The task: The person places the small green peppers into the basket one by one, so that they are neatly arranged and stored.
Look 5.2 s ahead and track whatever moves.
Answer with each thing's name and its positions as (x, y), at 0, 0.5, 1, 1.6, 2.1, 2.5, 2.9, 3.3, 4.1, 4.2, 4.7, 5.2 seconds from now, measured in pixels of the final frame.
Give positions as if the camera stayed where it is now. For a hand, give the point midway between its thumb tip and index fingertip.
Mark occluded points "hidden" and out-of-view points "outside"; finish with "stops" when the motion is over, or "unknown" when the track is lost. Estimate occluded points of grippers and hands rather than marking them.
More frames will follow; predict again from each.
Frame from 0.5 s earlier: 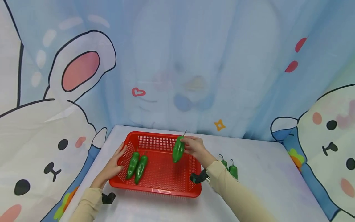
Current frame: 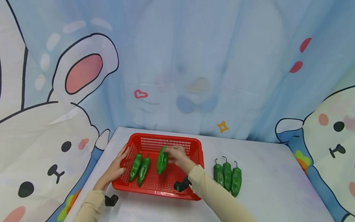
green pepper: (162, 160) (153, 168) (148, 169) (152, 169) stops
right hand: (175, 148) (164, 155) (160, 155) (163, 155) (165, 157) (167, 156) (175, 148) (183, 139) (209, 136) (216, 137) (238, 148) (250, 154)

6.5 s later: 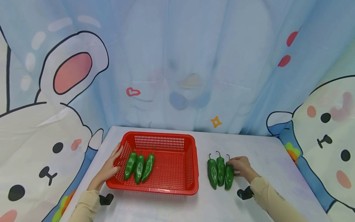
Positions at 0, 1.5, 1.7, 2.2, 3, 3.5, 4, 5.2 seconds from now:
green pepper: (229, 176) (222, 151) (212, 150) (188, 148) (159, 159) (157, 166) stops
right hand: (238, 160) (233, 138) (224, 136) (201, 133) (173, 145) (170, 152) (167, 154) (181, 135)

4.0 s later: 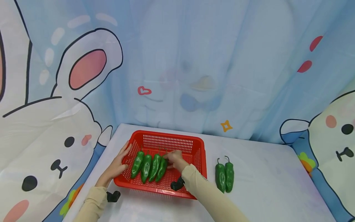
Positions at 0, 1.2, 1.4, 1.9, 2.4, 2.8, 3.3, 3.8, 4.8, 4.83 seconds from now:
green pepper: (230, 176) (230, 176) (230, 176) (230, 176) (230, 176) (230, 176) (236, 185) (235, 183) (227, 155) (225, 155)
right hand: (175, 155) (191, 137) (195, 137) (221, 140) (237, 150) (241, 157) (236, 163) (238, 163) (235, 141) (234, 141)

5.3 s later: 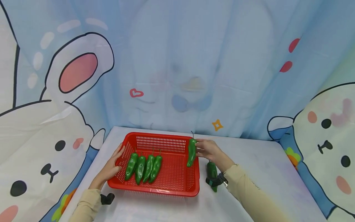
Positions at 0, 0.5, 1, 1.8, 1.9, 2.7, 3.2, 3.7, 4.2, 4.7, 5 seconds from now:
green pepper: (192, 152) (171, 162) (167, 168) (164, 168) stops
right hand: (204, 141) (184, 150) (180, 157) (178, 155) (179, 153) (184, 135) (210, 138) (223, 147) (223, 158) (221, 160) (220, 160)

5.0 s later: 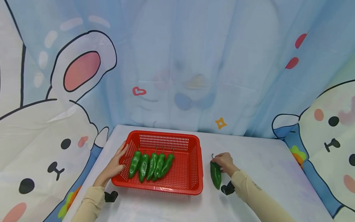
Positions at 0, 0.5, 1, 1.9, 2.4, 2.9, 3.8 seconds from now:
green pepper: (216, 175) (216, 159) (213, 149) (179, 154) (173, 161) (171, 165) hidden
right hand: (223, 158) (225, 145) (222, 134) (191, 139) (187, 146) (186, 150) unknown

